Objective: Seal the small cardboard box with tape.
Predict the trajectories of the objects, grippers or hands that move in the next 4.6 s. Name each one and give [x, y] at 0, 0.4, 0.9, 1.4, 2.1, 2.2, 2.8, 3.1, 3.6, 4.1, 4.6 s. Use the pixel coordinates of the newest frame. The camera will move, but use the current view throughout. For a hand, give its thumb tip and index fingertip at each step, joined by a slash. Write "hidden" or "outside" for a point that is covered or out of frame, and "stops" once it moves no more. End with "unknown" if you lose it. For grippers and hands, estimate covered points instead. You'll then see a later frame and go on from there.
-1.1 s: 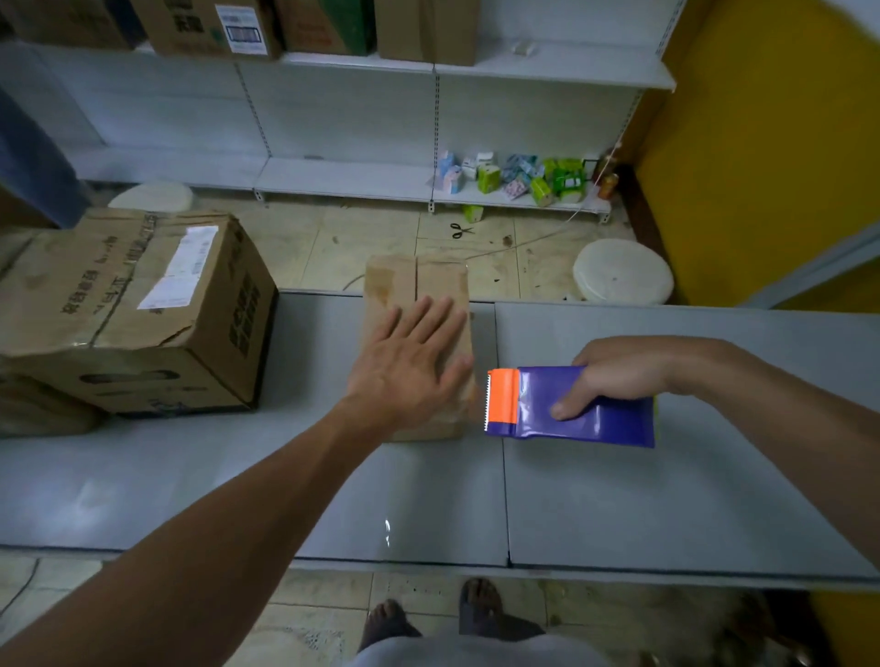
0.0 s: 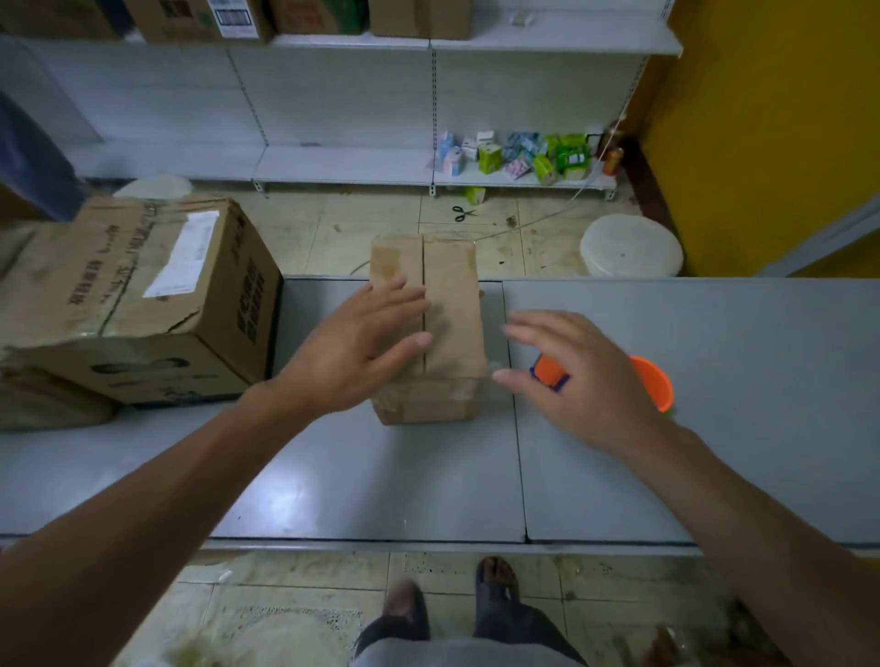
left hand: [431, 332]/[431, 292] [416, 379]/[416, 316] [408, 352]/[376, 288] [376, 345]/[365, 321] [354, 304]/[397, 308] [365, 310]/[396, 315] [404, 382]/[393, 322] [392, 363]/[392, 325] [362, 387]/[391, 333] [359, 353]/[390, 340] [369, 376]/[391, 332]
right hand: [498, 369]/[506, 326] [426, 378]/[418, 321] [426, 356]/[432, 310] [480, 344]/[493, 314] [482, 314]/[456, 318] [476, 315]/[454, 318] [432, 370]/[432, 331] [439, 362]/[436, 328] [457, 382]/[436, 337] [467, 373]/[434, 345] [459, 368]/[430, 344]

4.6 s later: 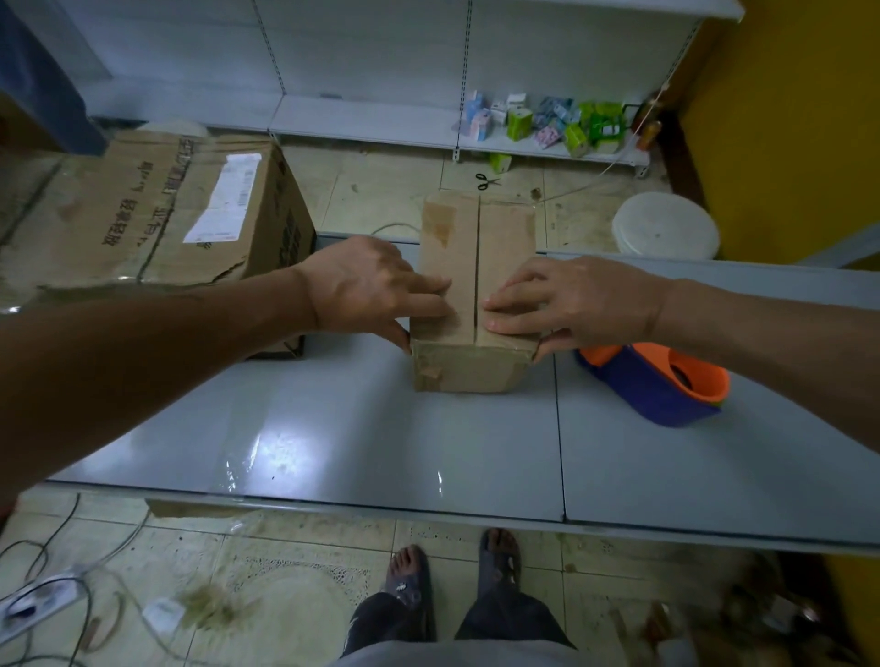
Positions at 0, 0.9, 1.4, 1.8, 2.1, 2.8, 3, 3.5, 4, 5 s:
small plain cardboard box: [476, 293] [476, 293] [478, 295] [472, 290] [434, 114] outside outside outside outside outside
large printed cardboard box with white label: [186, 234] [186, 234] [186, 234] [186, 234] [186, 234] [186, 234] [186, 234] [186, 234] [176, 258] [148, 269]
left hand: [421, 343]/[444, 298] [446, 279]/[402, 227] [452, 303]/[416, 266] [450, 294]/[420, 257] [374, 105]/[308, 31] outside outside outside outside outside
right hand: [518, 341]/[483, 313] [504, 287]/[554, 251] [508, 302]/[538, 273] [510, 290]/[519, 260] [468, 121]/[485, 82] outside outside outside [60, 151]/[132, 131] [214, 205]/[247, 186]

